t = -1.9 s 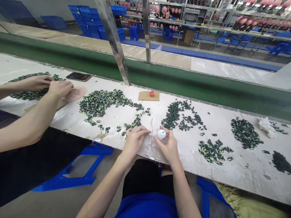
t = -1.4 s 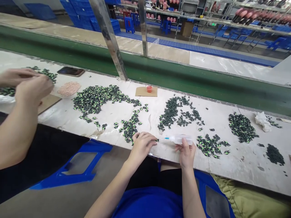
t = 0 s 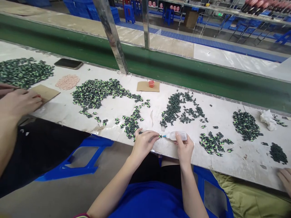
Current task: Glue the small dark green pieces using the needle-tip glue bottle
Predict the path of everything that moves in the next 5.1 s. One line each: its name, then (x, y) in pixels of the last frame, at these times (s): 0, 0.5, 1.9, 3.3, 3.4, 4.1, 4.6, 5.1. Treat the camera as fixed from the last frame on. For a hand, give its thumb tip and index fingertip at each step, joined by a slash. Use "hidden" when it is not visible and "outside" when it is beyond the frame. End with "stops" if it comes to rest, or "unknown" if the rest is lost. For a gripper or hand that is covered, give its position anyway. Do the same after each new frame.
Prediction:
needle-tip glue bottle: (176, 136) (177, 136) (190, 130) stops
small black and lime green piece: (161, 136) (161, 136) (160, 137) (161, 137) (160, 137) (164, 139) (168, 143) (168, 146)
tiny dark green piece: hidden hidden (163, 125) (167, 130) (167, 134) (165, 138) (169, 143) (170, 146)
left hand: (158, 136)/(160, 137) (157, 136)/(159, 137) (162, 123)/(164, 125) (159, 134)/(161, 131) (158, 137)/(161, 134) (159, 138)/(164, 139) (165, 144)/(168, 143) (167, 149)/(170, 148)
right hand: (176, 133)/(176, 137) (178, 133)/(177, 137) (181, 132)/(197, 127) (169, 131)/(166, 131) (169, 134)/(166, 133) (166, 140)/(165, 140) (171, 146)/(171, 138) (170, 148)/(172, 142)

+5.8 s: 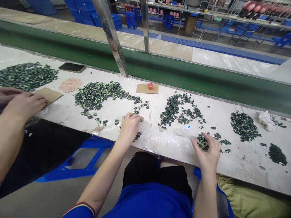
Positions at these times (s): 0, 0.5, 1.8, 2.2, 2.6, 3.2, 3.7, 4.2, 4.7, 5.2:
needle-tip glue bottle: (187, 129) (189, 133) (174, 137) (174, 137) (174, 137) (174, 137) (180, 133) (157, 128) stops
small black and lime green piece: hidden (151, 127) (159, 139) (158, 139) (159, 138) (159, 139) (159, 139) (148, 138) (153, 140) (159, 140)
tiny dark green piece: hidden hidden hidden hidden hidden hidden hidden hidden (163, 128) (163, 140)
left hand: (137, 121)/(144, 121) (150, 127)/(147, 129) (155, 139)/(158, 137) (156, 139)/(158, 137) (156, 139)/(158, 138) (156, 140)/(158, 138) (156, 139)/(159, 136) (144, 138)/(148, 138) (150, 142)/(153, 141) (156, 141)/(160, 140)
right hand: (193, 139)/(200, 134) (181, 137)/(189, 136) (173, 134)/(173, 139) (173, 133)/(173, 138) (173, 134)/(174, 139) (174, 134)/(174, 138) (179, 135)/(183, 135) (154, 133)/(163, 128) (165, 129)/(165, 130) (163, 142)/(163, 138)

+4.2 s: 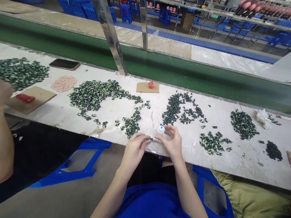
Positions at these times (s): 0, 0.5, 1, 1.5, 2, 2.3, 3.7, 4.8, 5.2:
needle-tip glue bottle: (161, 130) (161, 129) (161, 129) (161, 129) (161, 129) (161, 129) (161, 129) (179, 139) (177, 138)
small black and lime green piece: (151, 139) (157, 142) (163, 141) (164, 143) (166, 149) (166, 150) hidden hidden hidden
tiny dark green piece: hidden (166, 129) (167, 141) (166, 143) (167, 148) (168, 149) hidden hidden hidden
small black and lime green piece: hidden hidden hidden hidden hidden hidden (146, 131) (160, 138) (161, 137)
left hand: (147, 139)/(151, 139) (153, 143)/(156, 142) (160, 143)/(164, 141) (161, 143)/(166, 143) (161, 145)/(168, 148) (161, 147)/(170, 150) (143, 134)/(148, 135) (158, 138)/(161, 137) (158, 138)/(160, 137)
right hand: (157, 135)/(166, 128) (168, 129)/(168, 130) (167, 143)/(167, 140) (167, 145)/(165, 144) (167, 151)/(168, 151) (167, 152)/(169, 149) (156, 136)/(162, 124) (177, 135)/(177, 140) (175, 135)/(175, 139)

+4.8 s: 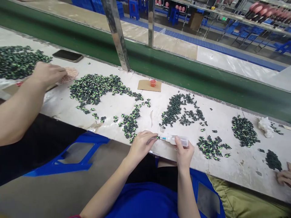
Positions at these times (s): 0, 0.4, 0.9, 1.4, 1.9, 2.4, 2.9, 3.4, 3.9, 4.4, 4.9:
needle-tip glue bottle: (177, 140) (175, 139) (175, 139) (175, 139) (175, 139) (179, 135) (170, 133) stops
small black and lime green piece: (158, 137) (159, 137) (159, 137) (159, 137) (159, 138) (159, 138) (158, 138) (158, 137) (166, 142) (166, 145) (168, 145)
tiny dark green piece: hidden hidden hidden hidden hidden hidden hidden (176, 126) (169, 143) stops
left hand: (156, 138)/(159, 137) (156, 137)/(158, 137) (156, 137)/(158, 137) (156, 138)/(158, 137) (156, 137)/(158, 137) (158, 139)/(160, 137) (155, 137)/(159, 138) (155, 138)/(159, 137) (163, 142)/(168, 141) (163, 144)/(168, 145) (166, 147)/(170, 144)
right hand: (176, 136)/(175, 142) (174, 136)/(173, 140) (174, 135)/(173, 140) (175, 135)/(174, 141) (174, 135)/(173, 142) (173, 138)/(181, 137) (183, 127)/(179, 126) (178, 127)/(177, 128) (170, 145)/(169, 142) (169, 148)/(167, 147) (171, 148)/(169, 147)

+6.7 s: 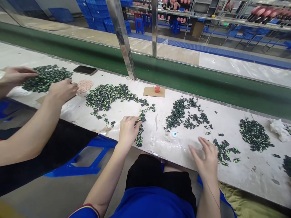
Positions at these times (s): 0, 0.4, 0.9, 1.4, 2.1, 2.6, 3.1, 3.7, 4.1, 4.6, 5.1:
needle-tip glue bottle: (174, 135) (177, 139) (196, 146) (184, 144) (183, 144) (183, 143) (184, 144) (192, 136) stops
small black and lime green piece: hidden (151, 124) (167, 143) (166, 143) (165, 143) (166, 144) (166, 144) (165, 144) (165, 144) (165, 144) (167, 145)
tiny dark green piece: hidden hidden hidden hidden hidden hidden hidden hidden (166, 132) (171, 143) (169, 144)
left hand: (140, 121)/(142, 120) (148, 125)/(153, 123) (166, 144)/(166, 144) (164, 145)/(165, 141) (164, 145)/(165, 142) (164, 145)/(165, 142) (164, 145)/(165, 142) (163, 127)/(164, 127) (163, 131)/(165, 133) (162, 145)/(165, 143) (162, 144)/(167, 144)
right hand: (190, 147)/(196, 138) (171, 141)/(175, 137) (197, 144)/(193, 145) (183, 140)/(182, 144) (182, 140)/(181, 145) (183, 140)/(182, 146) (183, 140)/(183, 146) (185, 136)/(196, 135) (183, 144)/(193, 141) (173, 144)/(170, 143) (170, 146)/(167, 146)

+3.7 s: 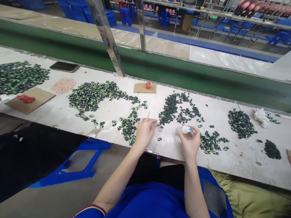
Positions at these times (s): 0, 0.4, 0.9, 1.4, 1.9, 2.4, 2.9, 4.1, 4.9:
needle-tip glue bottle: (186, 130) (184, 128) (184, 128) (184, 128) (184, 128) (184, 128) (184, 128) (184, 128) (181, 138)
small black and lime green piece: (160, 139) (160, 139) (160, 139) (162, 140) (163, 143) (164, 142) (166, 142) hidden hidden
tiny dark green piece: hidden (160, 127) (165, 138) (163, 139) (164, 142) (165, 141) (167, 142) hidden hidden
small black and lime green piece: hidden hidden hidden hidden hidden hidden hidden (139, 119) (162, 138)
left hand: (156, 123)/(158, 123) (156, 127)/(159, 129) (156, 140)/(159, 139) (156, 140)/(161, 139) (157, 141)/(163, 142) (161, 144)/(164, 142) (164, 143)/(167, 142) (136, 119)/(142, 119) (159, 140)/(160, 136)
right hand: (178, 130)/(189, 128) (177, 137)/(186, 134) (167, 139)/(164, 139) (164, 141)/(162, 141) (164, 144)/(162, 145) (166, 144)/(163, 144) (168, 146)/(165, 145) (178, 135)/(184, 128) (180, 137)/(180, 138)

